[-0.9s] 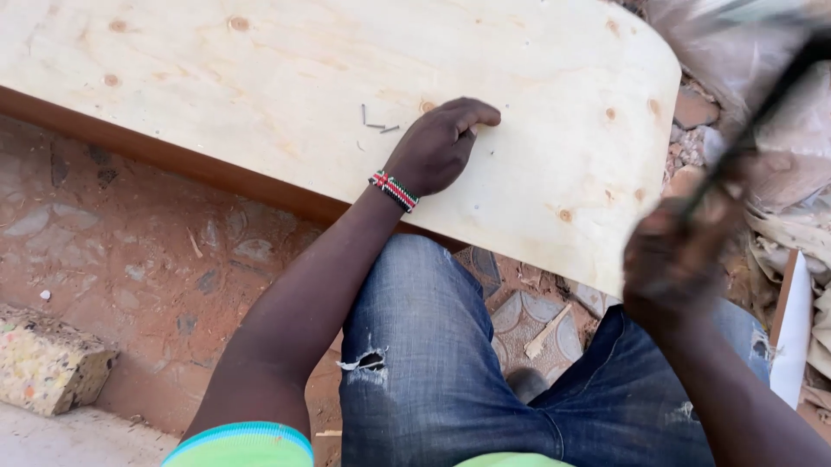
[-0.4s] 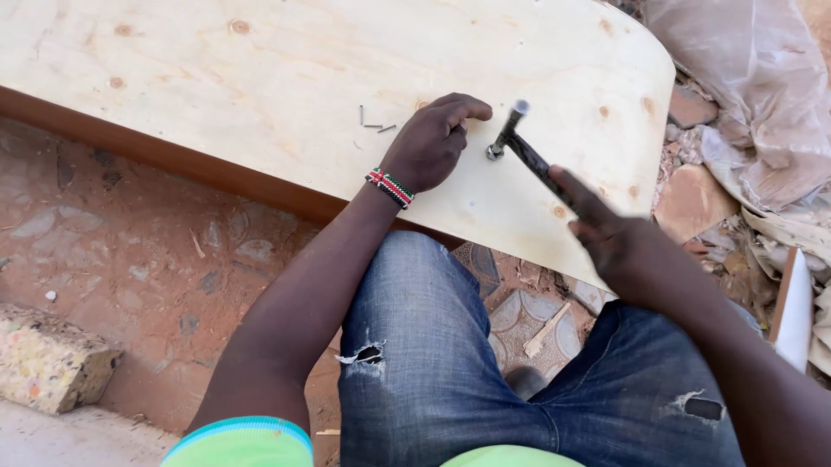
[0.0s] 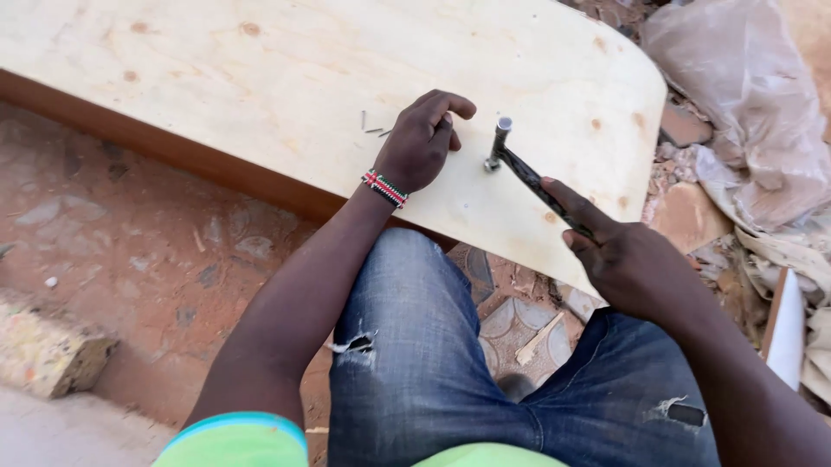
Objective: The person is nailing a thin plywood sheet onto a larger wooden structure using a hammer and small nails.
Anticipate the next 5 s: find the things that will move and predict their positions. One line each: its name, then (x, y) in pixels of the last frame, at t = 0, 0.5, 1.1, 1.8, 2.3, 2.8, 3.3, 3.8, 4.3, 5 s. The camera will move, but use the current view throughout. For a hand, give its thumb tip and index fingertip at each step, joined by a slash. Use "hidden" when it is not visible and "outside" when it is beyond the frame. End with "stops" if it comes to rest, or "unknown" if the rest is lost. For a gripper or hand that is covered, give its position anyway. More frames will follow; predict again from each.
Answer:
black metal hammer: (522, 170) (644, 270) (638, 284) (598, 267) (559, 206) (610, 150) (612, 163) (512, 207) stops
small steel nail: (384, 132) (383, 135) (407, 87) (470, 177) (472, 181) (472, 181) (468, 184) hidden hidden hidden
left hand: (444, 116)/(468, 109) (370, 137)/(365, 133) (399, 96)/(393, 97) (467, 181)/(469, 177) (464, 182)/(463, 186) (464, 184)/(461, 187) (450, 179)/(466, 164) (439, 177)/(468, 159) stops
right hand: (566, 231)/(556, 173) (645, 341)/(665, 280) (640, 357)/(655, 295) (607, 343)/(617, 277) (573, 284)/(582, 212) (586, 262)/(614, 188) (591, 262)/(614, 206) (558, 266)/(563, 219) (557, 280)/(549, 213) (564, 264)/(564, 208)

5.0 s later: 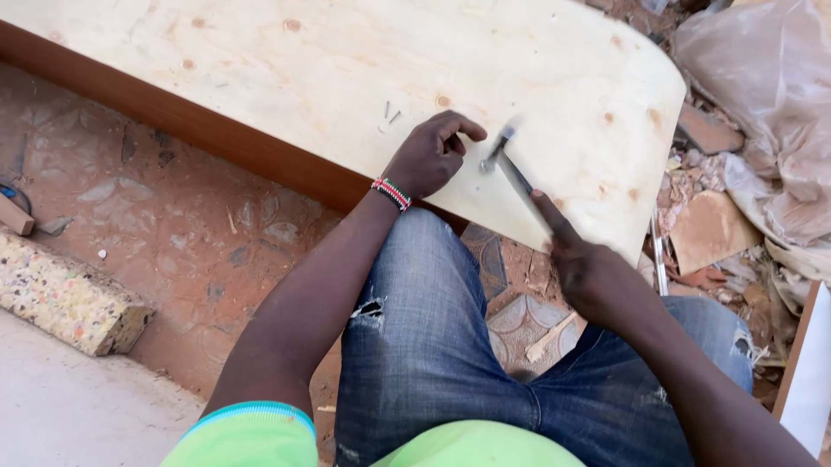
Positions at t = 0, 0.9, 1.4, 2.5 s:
black metal hammer: (518, 183) (549, 286) (554, 333) (515, 336)
left hand: (451, 155)/(481, 139) (377, 129)/(366, 109) (390, 109)/(373, 107) (388, 97)/(382, 104)
right hand: (566, 234)/(569, 182) (576, 346)/(567, 280) (600, 375)/(579, 334) (549, 337)/(520, 335)

